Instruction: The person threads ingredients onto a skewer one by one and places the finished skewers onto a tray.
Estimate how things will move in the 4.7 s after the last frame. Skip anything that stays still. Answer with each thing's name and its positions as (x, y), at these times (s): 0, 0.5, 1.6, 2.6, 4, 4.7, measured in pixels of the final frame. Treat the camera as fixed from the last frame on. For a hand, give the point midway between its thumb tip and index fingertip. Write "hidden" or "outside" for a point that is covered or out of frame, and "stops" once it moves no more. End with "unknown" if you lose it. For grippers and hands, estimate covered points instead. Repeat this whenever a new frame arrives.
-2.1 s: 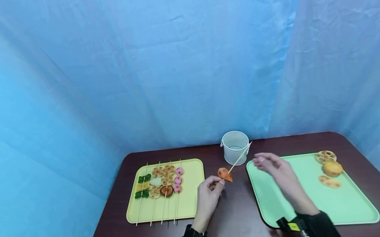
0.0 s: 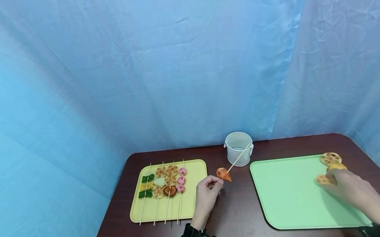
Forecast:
bamboo skewer: (234, 165) (234, 164) (246, 172) (245, 172) (242, 171) (242, 171)
orange carrot chunk: (224, 174) (224, 175) (232, 181) stops
half lotus root slice: (324, 180) (297, 159) (267, 151) (263, 151) (242, 166) (238, 169)
left hand: (223, 181) (224, 181) (231, 187) stops
right hand: (324, 183) (298, 161) (270, 149) (268, 149) (244, 166) (240, 168)

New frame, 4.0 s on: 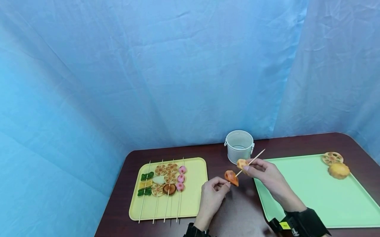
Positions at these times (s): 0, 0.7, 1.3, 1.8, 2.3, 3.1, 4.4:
yellow corn cob piece: (339, 171) (339, 171) (339, 171) (339, 171) (338, 168) (337, 164) (277, 153)
right hand: (245, 165) (240, 167) (271, 157) (327, 154) (340, 167) (342, 164) (279, 149)

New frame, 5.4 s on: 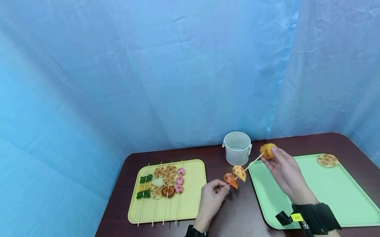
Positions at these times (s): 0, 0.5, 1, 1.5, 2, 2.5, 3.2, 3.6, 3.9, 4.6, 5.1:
bamboo skewer: (245, 170) (245, 171) (243, 170) (242, 170) (242, 170) (242, 168) stops
yellow corn cob piece: (268, 151) (262, 156) (250, 162) (247, 164) stops
right hand: (270, 147) (263, 152) (249, 160) (247, 161) (246, 161) (249, 159) (318, 146) (330, 154) (328, 160) stops

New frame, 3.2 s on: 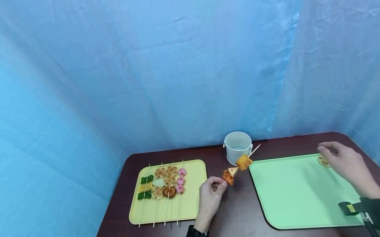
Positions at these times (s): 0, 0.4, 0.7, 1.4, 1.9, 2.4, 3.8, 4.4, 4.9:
round lotus root slice: (325, 161) (325, 161) (326, 159) (327, 161) (327, 163) (318, 156) (274, 147) (270, 147) (266, 149)
right hand: (319, 146) (331, 154) (328, 159) (332, 162) (329, 162) (319, 153) (277, 145) (274, 146) (271, 148)

